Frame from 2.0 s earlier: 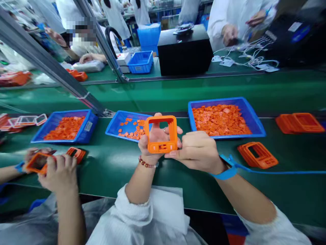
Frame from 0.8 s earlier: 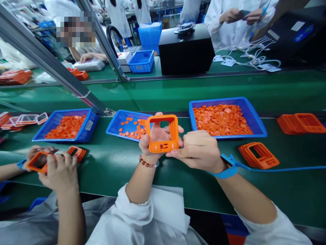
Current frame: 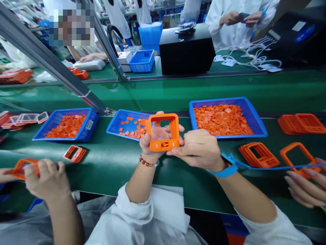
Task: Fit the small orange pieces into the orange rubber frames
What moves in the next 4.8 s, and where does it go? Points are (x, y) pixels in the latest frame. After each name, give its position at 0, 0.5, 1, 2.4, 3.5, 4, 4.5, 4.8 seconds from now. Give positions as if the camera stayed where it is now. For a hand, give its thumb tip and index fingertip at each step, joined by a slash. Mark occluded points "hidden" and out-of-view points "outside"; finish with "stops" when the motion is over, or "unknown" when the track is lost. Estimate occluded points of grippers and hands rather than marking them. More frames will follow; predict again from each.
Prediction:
stack of orange rubber frames: (164, 131) (164, 131) (156, 121) (167, 126) (164, 126) (166, 128) (163, 130) (163, 130)
single orange rubber frame: (164, 133) (164, 133) (169, 159) (263, 154) stops
left hand: (31, 172)/(13, 176) (59, 162)/(34, 160) (117, 115)/(146, 112) (163, 119)/(162, 109) (156, 118)/(162, 107) (156, 118)/(167, 110) (152, 129)/(163, 112) (152, 129)/(164, 113)
right hand: (171, 151)/(176, 157) (169, 151)/(174, 153) (177, 165)/(175, 159) (202, 124)/(200, 123) (175, 138)/(172, 132) (174, 136)/(175, 142) (167, 149)/(174, 132) (165, 149)/(173, 131)

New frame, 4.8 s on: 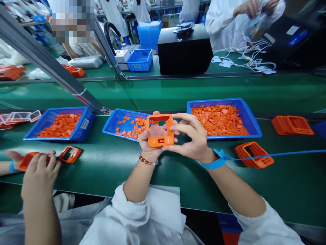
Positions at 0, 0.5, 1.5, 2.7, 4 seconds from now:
left hand: (149, 128)/(162, 112) (147, 126)/(157, 111) (146, 137)/(159, 113) (151, 118)/(163, 110) (147, 118)/(153, 115)
right hand: (162, 149)/(170, 131) (163, 151)/(170, 134) (162, 153)/(170, 136) (166, 139)/(168, 135) (166, 143)/(171, 141)

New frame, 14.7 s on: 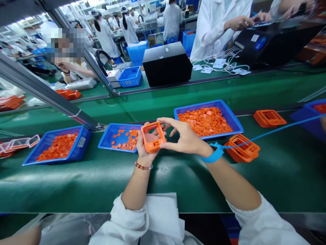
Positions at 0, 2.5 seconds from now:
stack of orange rubber frames: (153, 137) (147, 135)
right hand: (161, 145)/(156, 120) (153, 143)/(153, 144)

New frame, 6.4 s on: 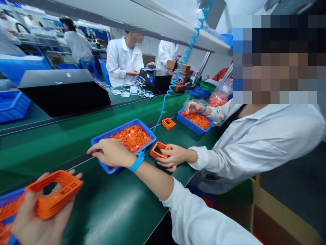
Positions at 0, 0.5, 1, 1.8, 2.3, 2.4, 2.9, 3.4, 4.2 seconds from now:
stack of orange rubber frames: hidden (50, 196) (40, 207) (42, 207) (44, 207) (40, 208) (43, 206) stops
right hand: (90, 151)/(86, 156) (67, 185)/(56, 186) (60, 202)/(59, 202) (60, 208)/(56, 204) (59, 210)/(60, 202) (58, 211)/(59, 203) (58, 211)/(59, 204) (59, 212)/(59, 204) (59, 216)/(60, 206)

